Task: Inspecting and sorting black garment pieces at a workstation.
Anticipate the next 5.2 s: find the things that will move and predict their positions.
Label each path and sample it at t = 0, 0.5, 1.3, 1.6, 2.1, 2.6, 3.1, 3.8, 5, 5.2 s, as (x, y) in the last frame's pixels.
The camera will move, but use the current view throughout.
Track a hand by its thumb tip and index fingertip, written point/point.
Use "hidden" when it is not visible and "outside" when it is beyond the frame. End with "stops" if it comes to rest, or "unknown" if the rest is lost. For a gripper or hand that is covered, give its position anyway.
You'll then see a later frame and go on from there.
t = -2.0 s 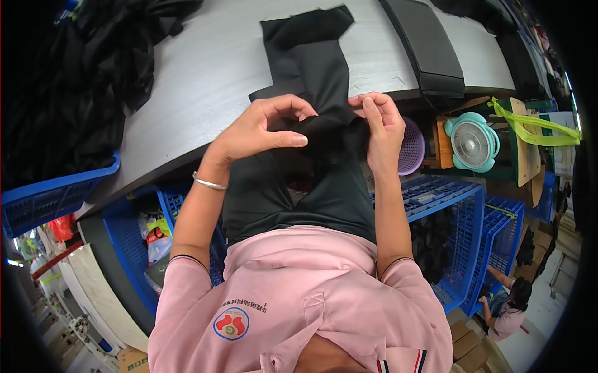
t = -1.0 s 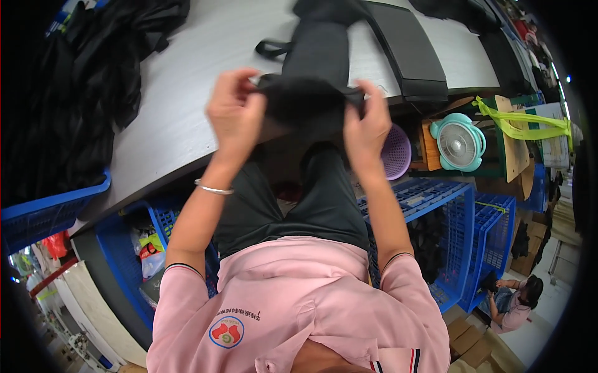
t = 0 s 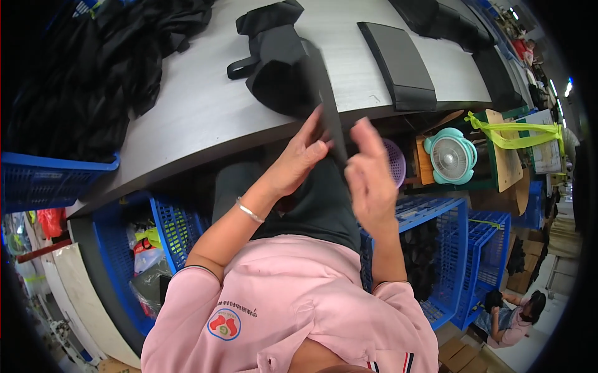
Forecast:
black fabric sleeve with loop: (278, 56) (278, 56) (297, 61) (315, 96) (340, 101) (336, 117) (327, 114) (309, 86) (302, 98) (304, 106)
flat black stiff panel: (325, 103) (287, 140) (311, 127) (319, 145) (331, 173) (332, 181) (330, 177) hidden hidden hidden
left hand: (322, 140)/(328, 115) (309, 164)/(321, 141) (288, 110)/(314, 75) (323, 178)/(361, 162) (311, 169)/(299, 121) (317, 175)/(326, 137) (314, 179)/(320, 138) (269, 146)/(277, 135) (269, 168)/(263, 149) (253, 161)/(253, 148)
right hand: (350, 165)/(352, 159) (333, 188)/(338, 185) (324, 155)/(326, 131) (312, 150)/(317, 148) (354, 118)/(349, 106) (356, 135)/(332, 121) (351, 129)/(328, 131) (303, 139)/(302, 126) (283, 151)/(287, 137) (284, 169)/(288, 155)

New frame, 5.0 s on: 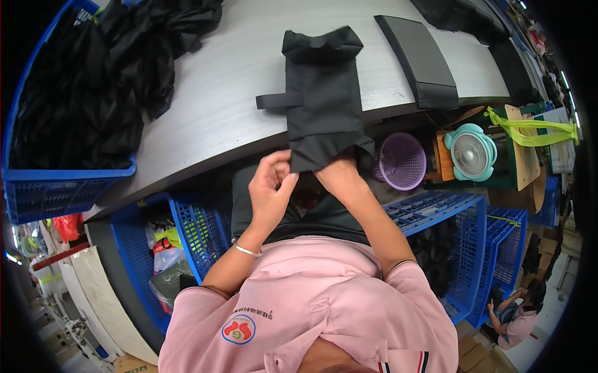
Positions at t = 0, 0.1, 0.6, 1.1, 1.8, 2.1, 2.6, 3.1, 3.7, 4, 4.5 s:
black fabric sleeve with loop: (323, 98) (325, 105) (329, 176) (345, 178) (427, 278) hidden hidden hidden hidden hidden hidden
blue plastic crate of black fabric: (61, 191) (61, 191) (61, 191) (61, 191) (61, 191) (61, 191) (61, 191) (61, 191) (61, 191) (61, 191) (39, 208)
bunch of black fabric pieces: hidden hidden hidden hidden hidden hidden (102, 56) (185, 5) (225, 26) (244, 30) (236, 45)
left hand: (291, 170)/(284, 151) (275, 163)/(273, 149) (298, 178)/(298, 162) (315, 165)/(320, 161) unknown
right hand: (305, 151)/(308, 137) (306, 169)/(309, 154) (370, 176)/(368, 169) (376, 194)/(376, 170) (428, 288)/(431, 290) (424, 264)/(431, 262) (402, 201)/(405, 185) (382, 210)/(381, 192) (339, 172)/(332, 155) (303, 131)/(292, 104) (262, 122)/(266, 71)

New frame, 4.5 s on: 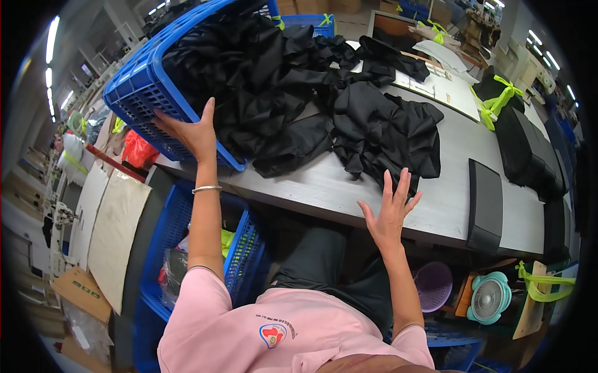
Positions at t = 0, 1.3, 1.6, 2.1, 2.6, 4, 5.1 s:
blue plastic crate of black fabric: (159, 117) (141, 121) (141, 121) (141, 121) (141, 121) (141, 121) (158, 140)
crumpled black fabric piece: hidden (316, 47) (317, 57) (308, 56) (348, 76) (370, 97) hidden
crumpled black fabric piece: (376, 67) (376, 67) (376, 67) (380, 58) (408, 71) (423, 103) (411, 72)
left hand: (213, 99)/(156, 104) (334, 25)/(322, 13) (335, 74)/(333, 53) (325, 65)/(328, 60) (347, 92)/(351, 87) (358, 108)/(363, 105) (210, 126)/(184, 129)
right hand: (364, 202)/(390, 172) (346, 46)/(354, 23) (357, 72)/(366, 58) (372, 71)/(372, 71) (371, 65)/(378, 56) (412, 86)/(420, 80) (312, 46)/(320, 33)

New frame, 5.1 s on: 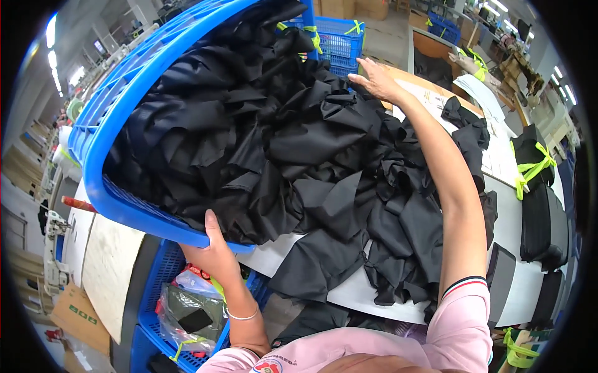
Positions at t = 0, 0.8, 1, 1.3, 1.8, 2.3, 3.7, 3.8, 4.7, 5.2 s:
blue plastic crate of black fabric: (140, 214) (107, 254) (107, 251) (115, 214) (135, 171) (159, 164) (157, 149) (157, 148) (148, 196) (148, 196)
black fabric sleeve with loop: (318, 266) (318, 266) (318, 266) (318, 266) (318, 266) (318, 266) (361, 258) (363, 251) (402, 281) (417, 337)
left hand: (207, 214)/(172, 214) (185, 262)/(143, 250) (182, 257)/(146, 240) (188, 229)/(156, 213) (205, 199)/(172, 182) (345, 321)/(354, 291) (228, 193)/(189, 179) (227, 201)/(198, 178) (393, 309)/(390, 281) (410, 367)/(417, 364)
right hand: (348, 78)/(359, 59) (342, 60)/(354, 53) (347, 59)/(350, 68) (367, 61)/(371, 66) (417, 65)/(420, 65) (440, 319)/(474, 307) (335, 283)/(360, 262) (333, 276)/(357, 254) (403, 316)/(406, 308) (409, 352)/(413, 347)

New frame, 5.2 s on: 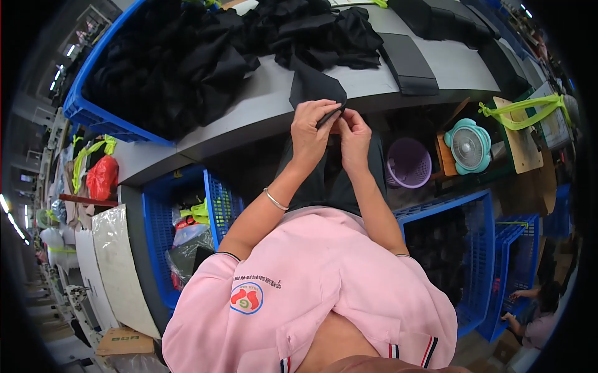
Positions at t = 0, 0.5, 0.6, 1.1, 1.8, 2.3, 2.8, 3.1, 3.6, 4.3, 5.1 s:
black fabric sleeve with loop: (316, 91) (316, 104) (304, 98) (332, 113) (294, 121) (320, 145) (306, 135) (291, 135) (310, 140) (288, 106) (297, 88)
left hand: (334, 114)/(335, 104) (332, 114)/(329, 110) (323, 112)/(319, 108) (340, 152)/(342, 146) (280, 82)/(283, 91) (310, 114)/(319, 118) (313, 97)/(318, 88) (304, 135)/(310, 125) (288, 147)/(295, 140) (284, 121)/(285, 110) (279, 102)/(273, 94)
right hand: (337, 117)/(335, 110) (332, 131)/(328, 123) (322, 128)/(321, 125) (320, 75)/(318, 74) (331, 143)/(346, 122) (330, 111)/(332, 118) (306, 165)/(304, 166) (326, 109)/(324, 113) (330, 76)/(324, 82) (334, 97)/(337, 99) (325, 100)/(321, 97)

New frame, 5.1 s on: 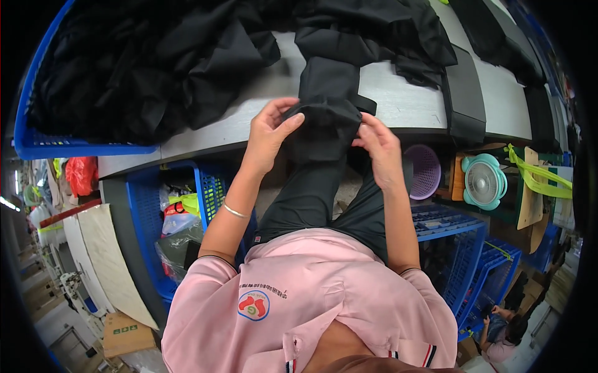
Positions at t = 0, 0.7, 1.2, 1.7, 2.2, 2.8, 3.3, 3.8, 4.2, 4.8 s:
flat black stiff panel: (465, 93) (465, 93) (465, 93) (469, 91) (492, 74) (345, 176) (359, 194) (349, 159) (341, 160) (370, 199)
black fabric sleeve with loop: (329, 98) (329, 104) (341, 105) (330, 96) (335, 84) (335, 84) (335, 84) (324, 89) (332, 93) (402, 119)
left hand: (303, 119)/(293, 98) (316, 122)/(317, 102) (320, 115)/(325, 95) (358, 89)/(339, 48) (379, 123)/(381, 85) (360, 194)/(375, 158) (319, 161)/(314, 146) (325, 156)/(357, 133) (313, 157)/(329, 138) (349, 204)/(352, 165)
right hand: (364, 126)/(357, 115) (365, 121)/(342, 110) (387, 120)/(388, 110) (453, 96)/(462, 91) (487, 107)/(487, 108) (381, 219)/(373, 217) (377, 223)/(378, 202) (361, 189)/(362, 162) (356, 200)/(354, 174) (400, 160)/(400, 144)

